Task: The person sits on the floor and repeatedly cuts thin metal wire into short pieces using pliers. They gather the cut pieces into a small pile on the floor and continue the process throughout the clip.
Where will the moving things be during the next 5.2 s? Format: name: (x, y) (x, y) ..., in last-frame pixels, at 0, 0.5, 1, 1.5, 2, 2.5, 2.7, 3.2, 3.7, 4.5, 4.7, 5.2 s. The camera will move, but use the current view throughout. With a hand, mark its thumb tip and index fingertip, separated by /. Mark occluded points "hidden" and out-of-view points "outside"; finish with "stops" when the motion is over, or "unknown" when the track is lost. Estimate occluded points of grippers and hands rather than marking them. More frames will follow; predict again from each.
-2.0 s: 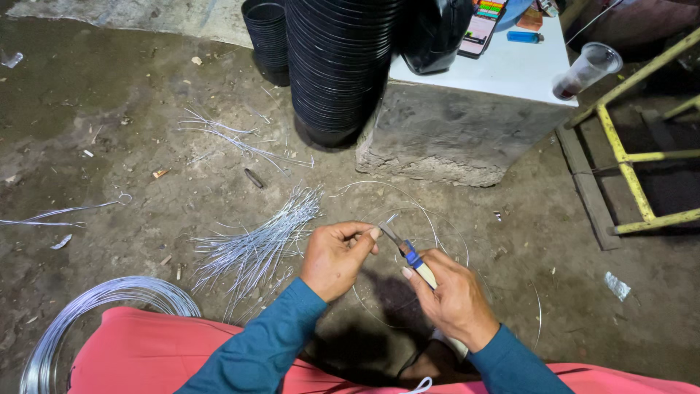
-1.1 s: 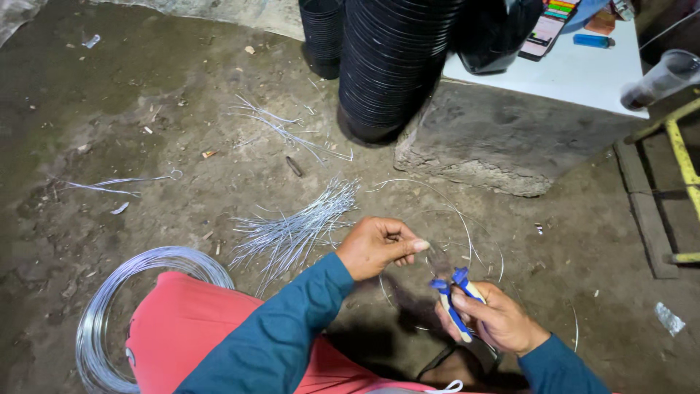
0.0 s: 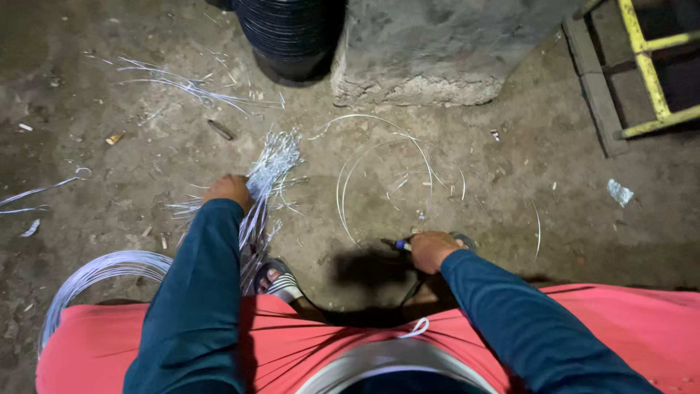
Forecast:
blue and cream handled pliers: (405, 244) (426, 224) (429, 232) (414, 239) (420, 247) (428, 259) (432, 266) stops
wire strands with looped end: hidden hidden hidden hidden hidden (323, 126) (296, 133) (325, 156) (317, 153) (387, 181) (403, 183) (403, 200)
left hand: (245, 191)/(244, 180) (270, 196)/(271, 191) (258, 185)/(258, 184) (284, 206)/(284, 206) (279, 173)/(279, 169) (311, 131)/(312, 126) (297, 141)/(296, 131) (326, 155)/(328, 138) (315, 149)/(327, 141) (380, 182)/(391, 177) (404, 197)/(409, 194) (397, 210)/(398, 205)
right hand: (423, 258)/(425, 255) (439, 235)/(438, 228) (428, 209)/(434, 207) (402, 194)/(414, 201) unknown

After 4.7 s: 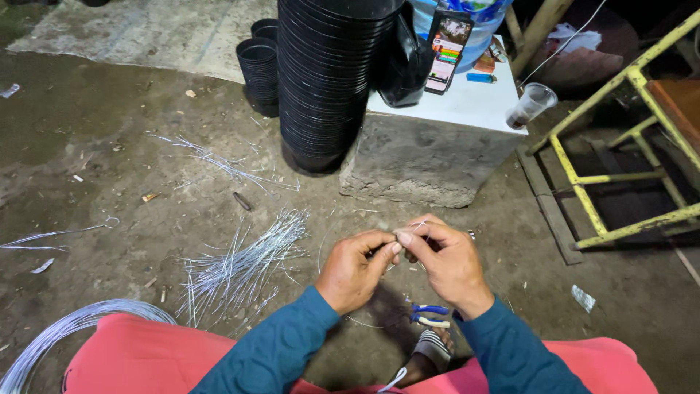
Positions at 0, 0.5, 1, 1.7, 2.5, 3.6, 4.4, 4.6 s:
wire strands with looped end: (396, 239) (395, 254) (417, 255) (392, 257) (383, 251) (362, 282) (364, 283) (362, 277)
left hand: (396, 247)/(400, 247) (390, 257)/(391, 255) (386, 271)/(380, 266) (385, 265)/(383, 259) (370, 260)/(382, 266) (371, 257)/(382, 261) (374, 259)/(384, 264) (368, 263)/(378, 266)
right hand: (405, 239)/(401, 239) (424, 234)/(408, 238) (560, 206)/(547, 212) (407, 250)/(399, 254) (475, 210)/(460, 225) (352, 314)/(365, 303) (360, 303)/(372, 301) (374, 301)/(382, 296)

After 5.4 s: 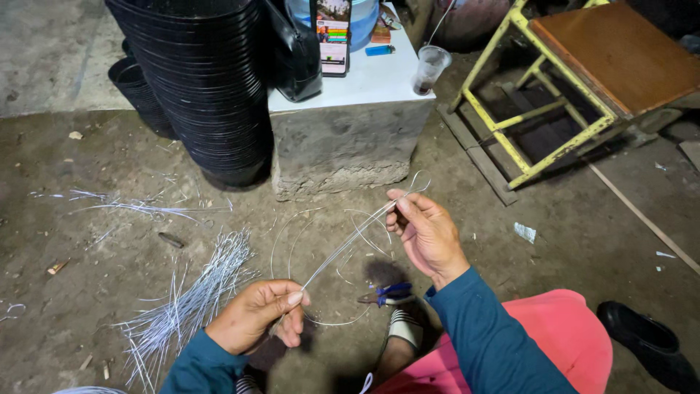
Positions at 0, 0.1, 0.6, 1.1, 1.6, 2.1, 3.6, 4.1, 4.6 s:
wire strands with looped end: (350, 241) (351, 240) (335, 250) (331, 268) (329, 271) (328, 272) (303, 277) (325, 296) (321, 292)
left hand: (295, 298)/(306, 307) (293, 298)/(304, 309) (267, 292)/(277, 298) (320, 280)/(324, 274) (320, 282)/(320, 277) (317, 286)/(316, 274) (303, 280)/(303, 272) (318, 303)/(321, 297) (314, 300)/(314, 295)
right hand: (406, 203)/(393, 196) (407, 202)/(394, 197) (399, 221)/(391, 222) (344, 264)/(337, 264) (346, 265)/(342, 271) (339, 270)/(337, 280) (316, 311)/(308, 300) (334, 269)/(329, 267) (338, 304)/(340, 299)

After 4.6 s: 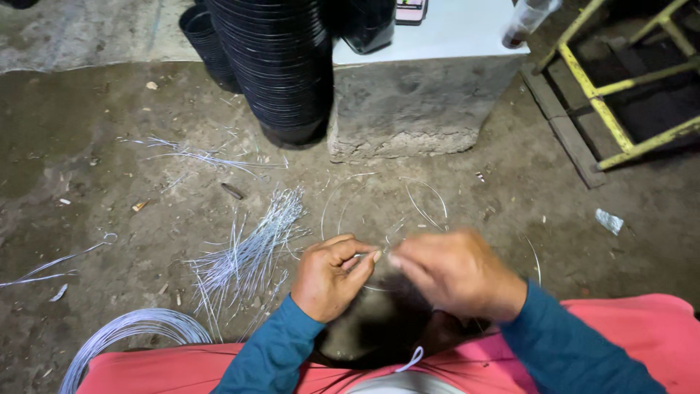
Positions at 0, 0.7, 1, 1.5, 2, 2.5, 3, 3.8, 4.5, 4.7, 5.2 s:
wire strands with looped end: (383, 252) (376, 250) (382, 256) (378, 254) (370, 249) (380, 257) (382, 259) (367, 242) (358, 235) (356, 228) (315, 204)
left hand: (374, 259)/(374, 254) (364, 257)/(365, 252) (374, 261)/(376, 261) (368, 259)/(367, 256) (365, 251)/(361, 250) (373, 262)/(374, 262) (371, 265)/(371, 260) (362, 247)/(358, 245) (357, 237)/(361, 240) (355, 232)/(357, 237) (313, 208)/(315, 209)
right hand: (401, 267)/(402, 262) (398, 254)/(397, 248) (389, 241)/(383, 239) (398, 245)/(396, 242) (381, 283)/(380, 279) (384, 254)/(379, 262) (398, 248)/(397, 248) (377, 268)/(371, 269) (374, 259)/(368, 267) (370, 258)/(365, 270) (377, 261)/(369, 277)

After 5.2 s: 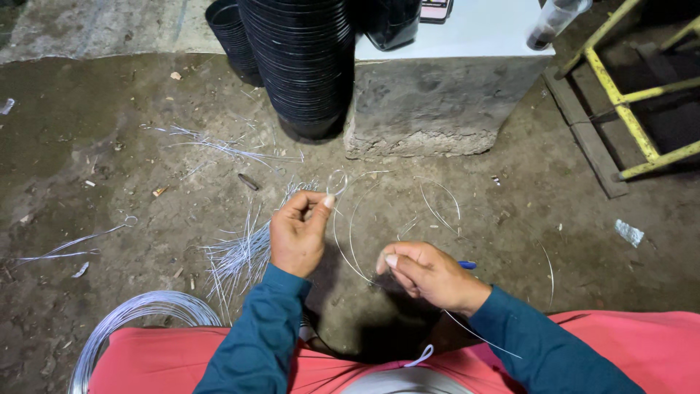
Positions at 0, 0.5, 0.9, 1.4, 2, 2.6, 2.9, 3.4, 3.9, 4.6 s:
blue and cream handled pliers: (465, 267) (465, 267) (465, 267) (465, 267) (465, 267) (434, 260) (431, 257) (376, 222) (355, 229) (358, 242)
wire strands with looped end: (331, 199) (378, 224) (397, 241) (427, 199) (354, 233) (335, 216) (332, 211) (333, 205) (347, 210) (365, 233)
left hand: (330, 203)/(332, 203) (371, 231)/(368, 224) (386, 249)/(387, 243) (308, 224)/(310, 220) (363, 243)/(367, 249) (354, 241)/(356, 244) (352, 243)/(354, 234) (356, 235)/(356, 223) (371, 243)/(376, 240) (369, 241)/(373, 247)
right hand: (392, 258)/(382, 274) (423, 226)/(416, 216) (435, 216)/(437, 229) (582, 160)/(587, 183) (379, 270)/(375, 257) (444, 268)/(449, 257) (442, 269)/(449, 261) (403, 239)/(404, 233) (395, 246)/(392, 227) (394, 252)/(392, 237)

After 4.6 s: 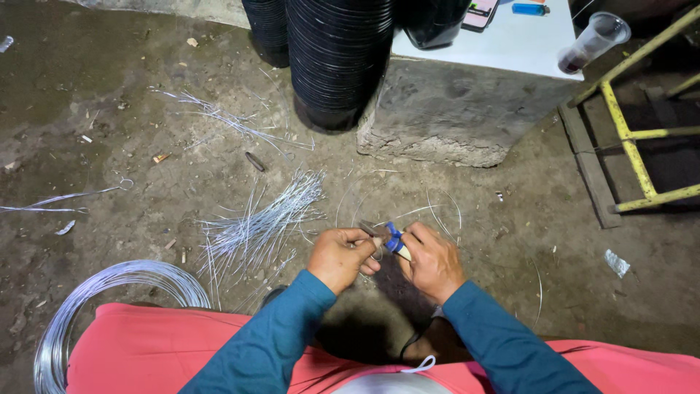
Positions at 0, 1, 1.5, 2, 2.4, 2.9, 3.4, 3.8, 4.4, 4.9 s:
blue and cream handled pliers: (395, 241) (407, 255) (404, 256) (403, 257) (402, 259) (404, 261) (404, 259) (406, 259) (411, 257) (406, 292)
wire strands with looped end: (374, 232) (401, 196) (396, 192) (397, 192) (397, 194) (399, 195) (400, 194) (400, 194) (406, 191) (391, 182)
left hand: (378, 241)/(380, 247) (367, 233)/(368, 230) (367, 236)/(370, 236) (368, 235)/(376, 244) (365, 234)/(375, 243) (367, 232)/(379, 243) (368, 231)/(379, 243) (368, 234)/(379, 245) (380, 239)/(392, 235) (380, 238)/(385, 236)
right hand: (401, 255)/(402, 240) (398, 267)/(400, 260) (395, 271)/(405, 268) (395, 271)/(405, 271) (392, 273)/(394, 267) (391, 274)/(396, 269) (391, 271)/(396, 265) (395, 266)/(397, 260) (409, 270)/(420, 269) (423, 306)/(423, 299)

